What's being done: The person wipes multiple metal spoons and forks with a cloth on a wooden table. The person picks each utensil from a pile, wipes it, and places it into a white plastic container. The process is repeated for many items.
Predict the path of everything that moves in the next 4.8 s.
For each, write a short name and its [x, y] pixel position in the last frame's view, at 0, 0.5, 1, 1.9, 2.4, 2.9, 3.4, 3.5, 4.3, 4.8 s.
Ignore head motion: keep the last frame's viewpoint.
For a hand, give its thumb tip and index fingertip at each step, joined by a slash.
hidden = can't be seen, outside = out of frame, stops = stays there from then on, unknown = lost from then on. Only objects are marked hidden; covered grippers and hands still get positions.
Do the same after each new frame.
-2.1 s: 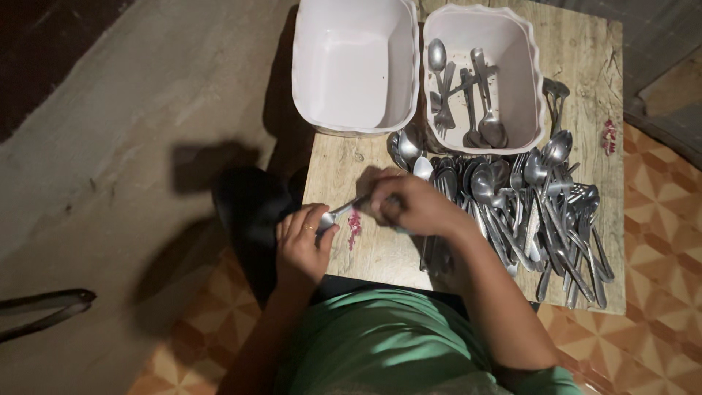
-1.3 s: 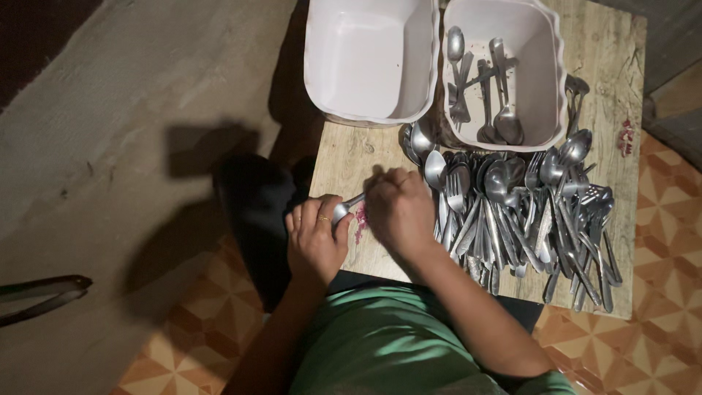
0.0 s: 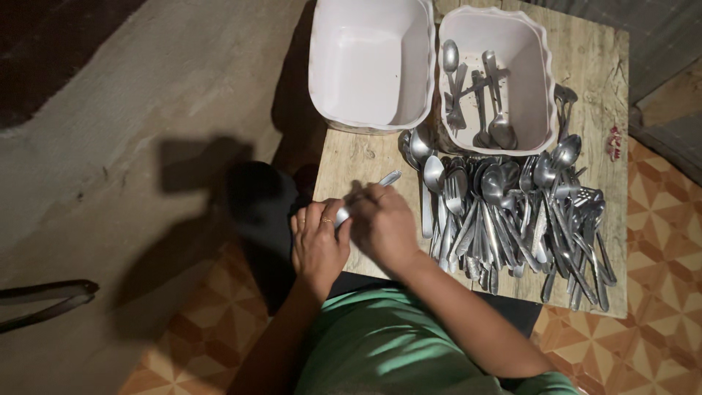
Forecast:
stained teal cloth: [358, 200] [361, 188] [385, 165] [379, 169] [380, 165] [383, 174] [378, 175] [378, 175] [383, 171] [353, 195]
metal spoon: [365, 197] [352, 210] [365, 196] [363, 196] [362, 194] [357, 198] [358, 202] [358, 203] [358, 199] [357, 196]
left hand: [350, 222]/[341, 201] [351, 223]/[342, 202] [357, 221]/[342, 203] [356, 220]/[343, 203] [355, 221]/[341, 201] [348, 221]/[332, 209] [342, 216]/[326, 206] [353, 221]/[334, 207] stops
right hand: [353, 213]/[349, 204] [362, 192]/[365, 191] [391, 165]/[393, 159] [379, 177]/[385, 153] [380, 158]/[385, 164] [379, 181]/[383, 175] [372, 178]/[376, 175] [372, 177]/[376, 173] [380, 159]/[388, 169] [352, 199]/[352, 198]

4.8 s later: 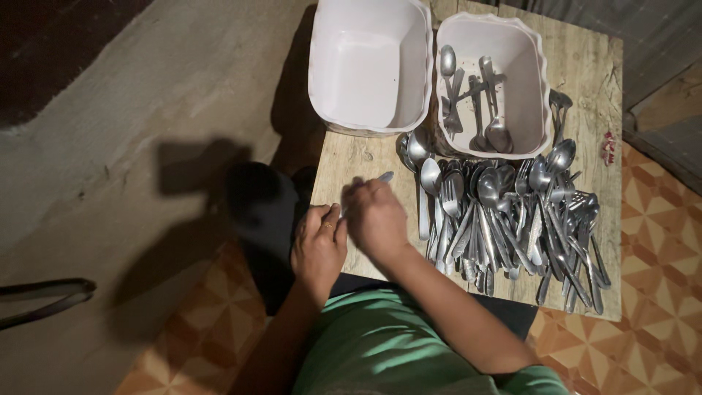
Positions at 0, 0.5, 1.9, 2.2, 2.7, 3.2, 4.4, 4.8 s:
stained teal cloth: [352, 193] [352, 200] [360, 196] [357, 201] [400, 212] stops
metal spoon: [356, 196] [358, 196] [355, 197] [345, 203] [334, 227] [448, 203] hidden hidden
large metal spoon: [493, 108] [493, 108] [493, 108] [493, 108] [493, 108] [493, 108] [501, 95] [472, 138]
left hand: [345, 224]/[338, 206] [345, 224]/[339, 206] [346, 219]/[338, 203] [333, 217]/[333, 204] [326, 231]/[327, 227] [347, 233]/[317, 222] [339, 223]/[335, 214] [329, 218]/[306, 206]
right hand: [351, 199]/[351, 199] [350, 208]/[354, 195] [353, 211]/[356, 198] [346, 210]/[340, 188] [345, 232]/[335, 208] [427, 186]/[429, 176] [492, 100]/[501, 103] [476, 124]/[466, 108]

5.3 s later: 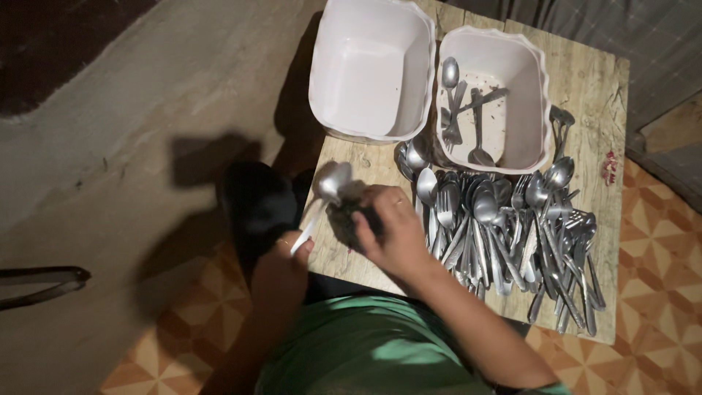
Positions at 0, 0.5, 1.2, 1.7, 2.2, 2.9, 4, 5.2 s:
stained teal cloth: [355, 216] [349, 224] [373, 198] [296, 178] [337, 183] [316, 168] [335, 192] [342, 191]
large metal spoon: [319, 208] [325, 220] [302, 197] [270, 201] [272, 201] [318, 220] [344, 237] [347, 232]
left hand: [310, 243]/[307, 241] [316, 256]/[319, 258] [295, 240]/[305, 239] [275, 249]/[289, 249] [277, 247]/[291, 245] [320, 263]/[333, 259] [344, 273]/[351, 277] [344, 268]/[351, 275]
right hand: [357, 214]/[365, 200] [373, 232]/[373, 202] [391, 199]/[403, 178] [327, 197]/[323, 178] [373, 191]/[379, 181] [354, 165]/[356, 150] [357, 201]/[355, 194] [358, 189]/[364, 190]

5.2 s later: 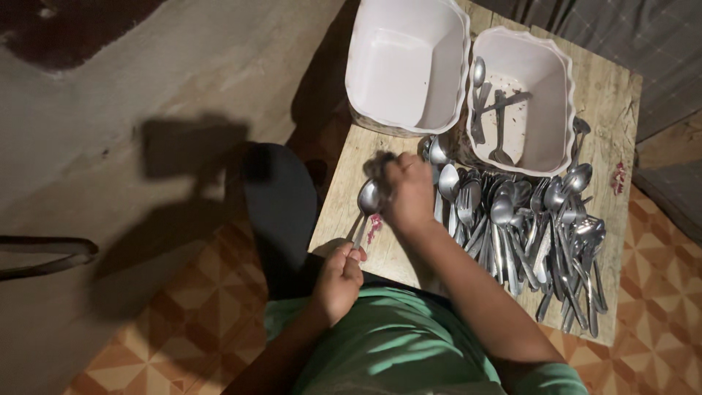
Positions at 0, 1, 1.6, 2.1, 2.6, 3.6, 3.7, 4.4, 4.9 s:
stained teal cloth: [383, 173] [370, 187] [357, 194] [370, 183] [401, 183] [377, 223] [387, 198] [349, 199] [381, 161]
large metal spoon: [364, 219] [354, 215] [349, 219] [354, 213] [341, 202] [345, 229] [346, 215] [353, 205] [356, 204]
left hand: [355, 255]/[362, 263] [340, 234]/[339, 217] [337, 234]/[340, 215] [336, 233]/[339, 214] [328, 236]/[330, 216] [343, 241]/[331, 222] [344, 243]/[327, 224] [354, 245]/[331, 224] [359, 237]/[339, 224]
right hand: [378, 177]/[384, 178] [370, 196]/[374, 193] [354, 206]/[357, 199] [372, 182]/[372, 172] [397, 177]/[403, 181] [366, 230]/[359, 226] [378, 195]/[374, 194] [351, 208]/[350, 202] [376, 158]/[381, 149]

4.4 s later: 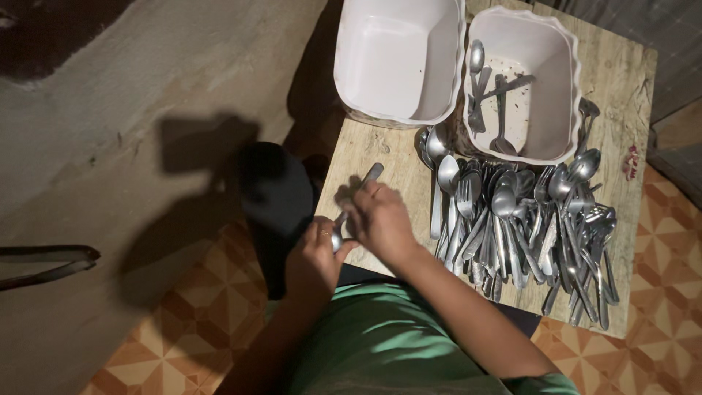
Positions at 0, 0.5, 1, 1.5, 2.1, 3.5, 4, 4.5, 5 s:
stained teal cloth: [349, 200] [380, 160] [365, 186] [348, 207] [376, 176] [382, 176] [356, 200] [370, 190] [391, 158]
right hand: [350, 208]/[349, 203] [376, 157]/[380, 147] [362, 194]/[358, 185] [346, 206]/[346, 199] [368, 170]/[375, 173] [379, 182]/[388, 179] [353, 211]/[355, 206] [365, 192]/[366, 185] [390, 154]/[395, 159]

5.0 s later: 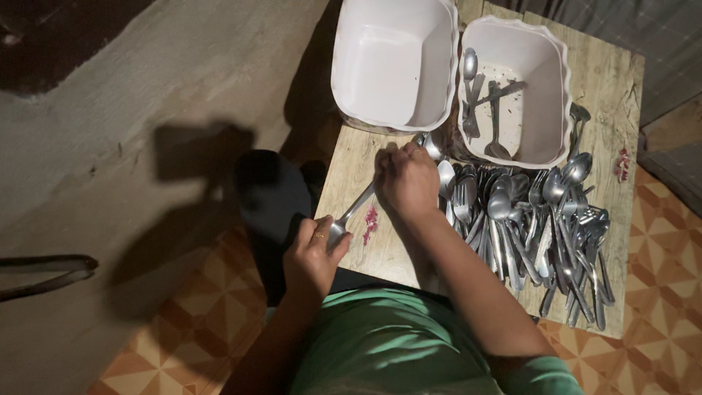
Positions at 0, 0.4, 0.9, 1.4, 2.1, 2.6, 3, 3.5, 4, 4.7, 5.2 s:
stained teal cloth: [387, 159] [352, 201] [368, 186] [384, 166] [382, 169] [388, 167] [412, 181] stops
large metal spoon: [359, 203] [358, 200] [354, 209] [359, 203] [358, 205] [360, 203] [333, 215] [457, 211] [514, 212] [506, 225] [516, 228]
left hand: [349, 237]/[330, 218] [348, 238]/[330, 216] [349, 235]/[329, 219] [349, 236]/[328, 218] [349, 236]/[328, 219] [348, 237]/[329, 219] [313, 237]/[310, 225] [350, 248]/[326, 206] [355, 218]/[344, 199] stops
right hand: [387, 155]/[391, 160] [352, 209]/[351, 205] [365, 188]/[369, 187] [381, 165]/[389, 174] [378, 168]/[387, 175] [387, 161]/[392, 172] [345, 216]/[331, 184] [457, 243]/[455, 218] [505, 223]/[516, 217] [501, 226]/[513, 215] [524, 172]/[538, 166]

